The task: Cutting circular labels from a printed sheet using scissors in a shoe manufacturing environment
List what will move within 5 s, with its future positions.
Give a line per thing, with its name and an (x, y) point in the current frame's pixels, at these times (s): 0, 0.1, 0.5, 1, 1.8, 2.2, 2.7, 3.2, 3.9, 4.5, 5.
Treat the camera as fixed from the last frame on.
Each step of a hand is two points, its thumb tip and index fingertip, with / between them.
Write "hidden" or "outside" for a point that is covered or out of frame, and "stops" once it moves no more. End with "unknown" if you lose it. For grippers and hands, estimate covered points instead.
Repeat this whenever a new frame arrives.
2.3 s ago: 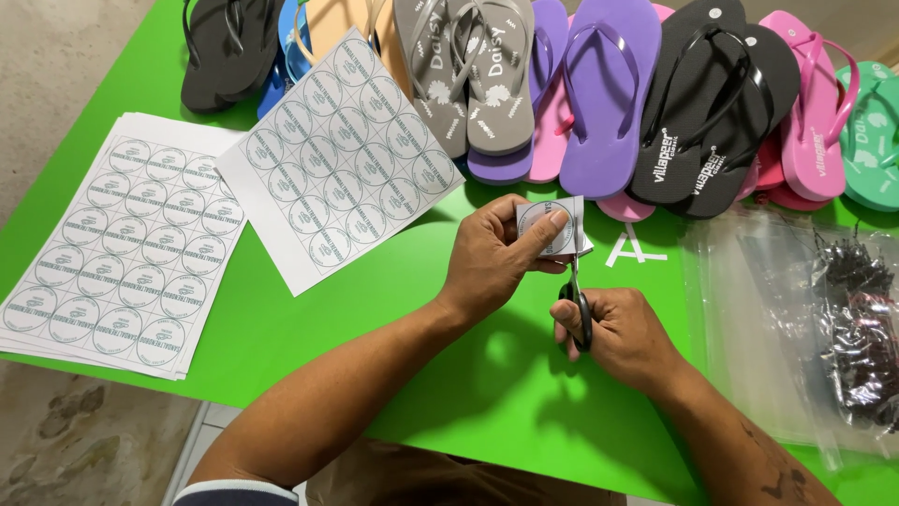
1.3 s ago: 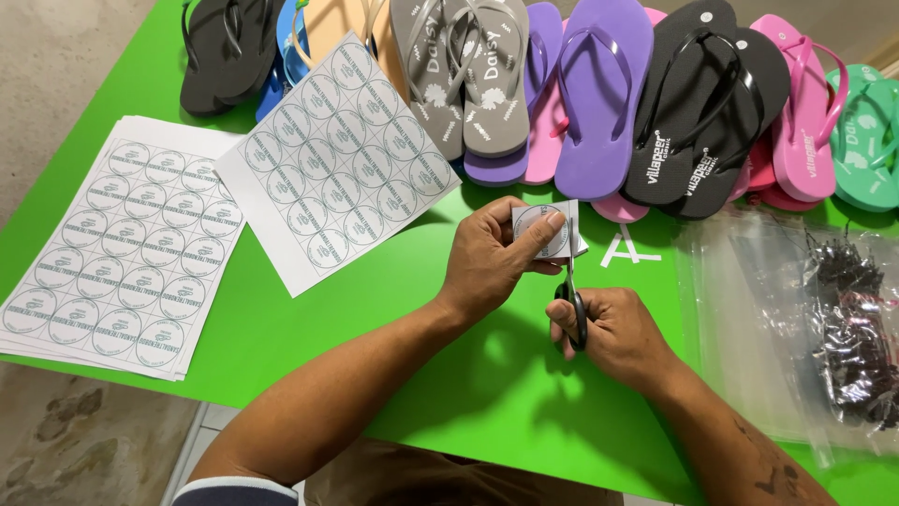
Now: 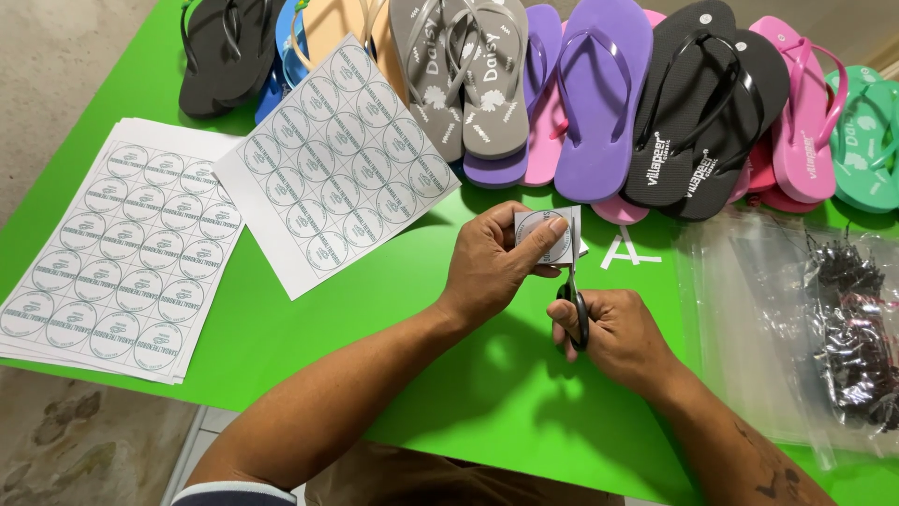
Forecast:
black-handled scissors: (573, 282) (573, 283) (575, 283) (577, 282) (573, 283) (574, 284) (573, 283) (661, 246) (698, 269) (663, 237) (655, 245)
small square paper labels: (545, 236) (544, 237) (548, 242) (551, 247) (544, 248) (548, 250) (546, 249) (557, 252) (583, 241) (562, 234) (540, 237)
left hand: (560, 222)/(551, 235) (560, 222)/(551, 235) (564, 227)/(552, 240) (567, 232)/(556, 241) (553, 226)/(548, 231) (559, 228)/(553, 233) (557, 228)/(551, 233) (568, 232)/(565, 233) (562, 223)/(566, 210) (540, 285)/(562, 249) (540, 250)/(533, 206)
right hand: (548, 298)/(556, 342) (547, 297)/(555, 342) (549, 297)/(557, 342) (550, 296)/(558, 339) (548, 296)/(557, 340) (550, 296)/(558, 341) (548, 298)/(557, 342) (668, 229)/(603, 278) (617, 243)/(646, 240) (598, 233)/(624, 233) (578, 240)/(607, 236)

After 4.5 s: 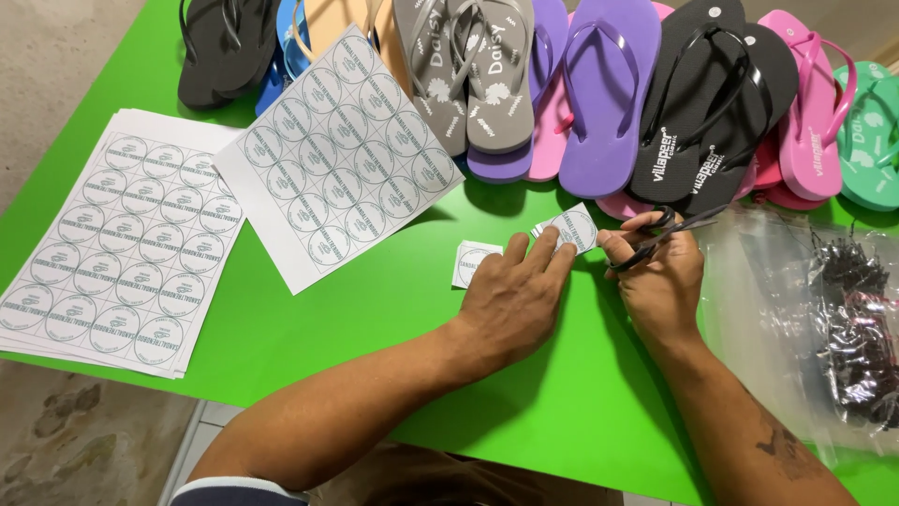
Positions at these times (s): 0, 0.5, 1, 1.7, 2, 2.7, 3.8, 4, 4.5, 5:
black-handled scissors: (667, 233) (659, 241) (661, 240) (652, 243) (669, 249) (669, 269) (691, 266) (696, 268) (639, 253) (586, 278)
small square paper labels: (569, 229) (546, 232) stops
small square paper labels: (475, 264) (476, 266) (477, 268) (490, 297) (512, 292) (549, 268) (570, 257) (572, 260) (548, 215) (539, 201)
left hand: (542, 280)/(565, 244) (543, 245)/(537, 201) (484, 284)/(459, 231) (489, 321)/(504, 264) (515, 313)/(527, 263) (529, 195)/(548, 229) (575, 273)/(563, 276) (579, 274)/(566, 276) (565, 223)/(553, 232) (560, 210)/(551, 219)
right hand: (602, 229)/(627, 228) (582, 235)/(611, 231) (589, 233)/(619, 228) (572, 241)/(599, 232) (593, 227)/(616, 225) (579, 265)/(615, 242) (606, 249)/(643, 238) (609, 246)/(644, 237) (598, 256)/(578, 271) (571, 295)/(553, 320)

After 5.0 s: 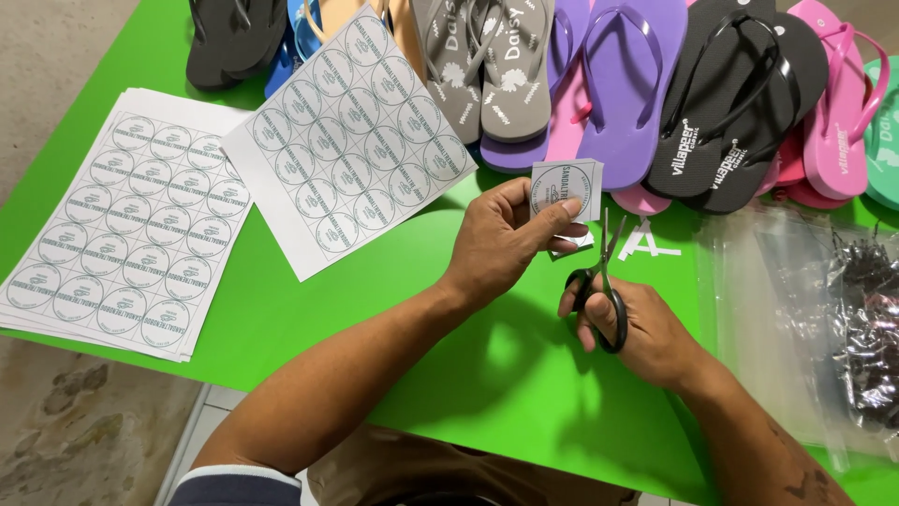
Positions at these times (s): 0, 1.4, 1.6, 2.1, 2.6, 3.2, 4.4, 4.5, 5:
small square paper labels: (566, 191) (577, 207) (577, 207) (577, 208) (576, 206) (575, 206) (567, 208) stops
left hand: (579, 202)/(568, 211) (588, 219)/(575, 226) (589, 217)/(576, 227) (589, 219)/(577, 227) (589, 216)/(575, 227) (587, 215)/(574, 226) (587, 206)/(574, 217) (583, 201)/(571, 214) (578, 200)/(568, 214)
right hand: (586, 290)/(565, 315) (577, 282)/(568, 325) (576, 282)/(567, 325) (576, 281)/(567, 325) (572, 277)/(568, 327) (571, 280)/(571, 332) (565, 283)/(570, 334) (562, 286)/(569, 334) (562, 290)/(569, 336)

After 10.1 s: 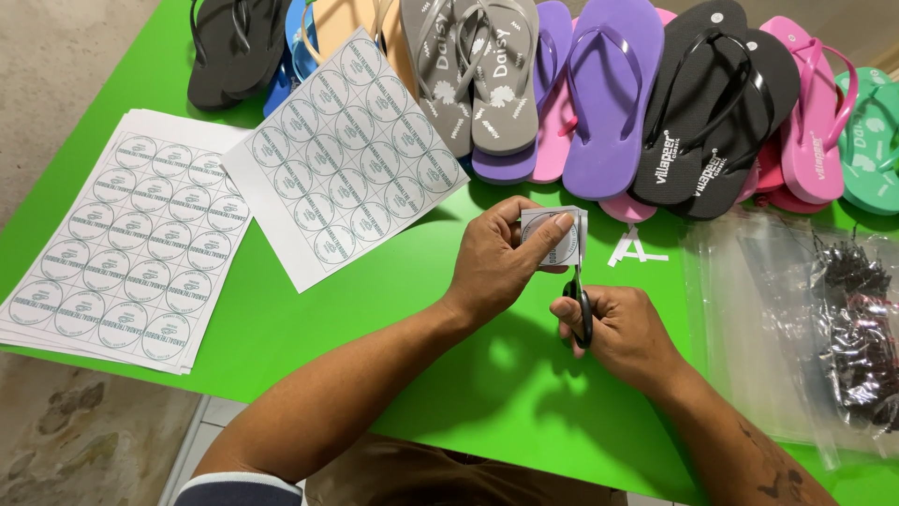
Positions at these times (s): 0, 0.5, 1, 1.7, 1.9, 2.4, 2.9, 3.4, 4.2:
black-handled scissors: (579, 278) (580, 278) (580, 278) (581, 278) (583, 278) (583, 278) (635, 252) (683, 263) (700, 267)
small square paper labels: (552, 236) (555, 239) (554, 239) (557, 243) (559, 244) (559, 244) (562, 250) (564, 273) (592, 251)
left hand: (567, 218)/(560, 227) (563, 222)/(557, 229) (563, 221)/(557, 229) (561, 225)/(554, 233) (569, 230)/(561, 236) (567, 229)/(560, 235) (584, 231)/(580, 234) (582, 273)/(568, 224) (588, 253)/(573, 259)
right hand: (553, 294)/(565, 338) (554, 294)/(564, 337) (554, 294)/(563, 337) (555, 293)/(564, 335) (556, 291)/(565, 335) (556, 292)/(570, 338) (615, 244)/(584, 293) (617, 243)/(623, 240) (621, 245)/(657, 234)

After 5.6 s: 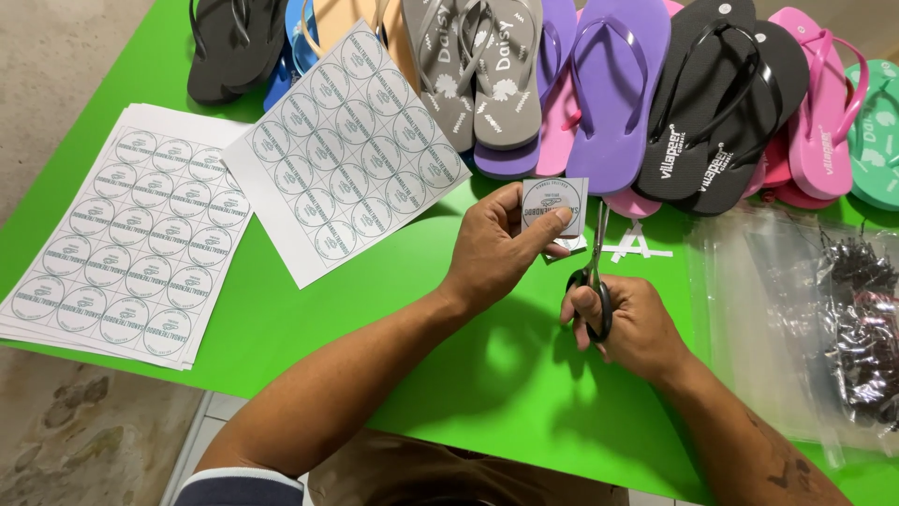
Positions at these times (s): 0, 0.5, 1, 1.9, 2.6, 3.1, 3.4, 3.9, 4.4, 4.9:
right hand: (573, 284)/(566, 318) (561, 293)/(556, 332) (563, 288)/(558, 335) (562, 285)/(556, 333) (559, 285)/(560, 333) (558, 286)/(562, 334) stops

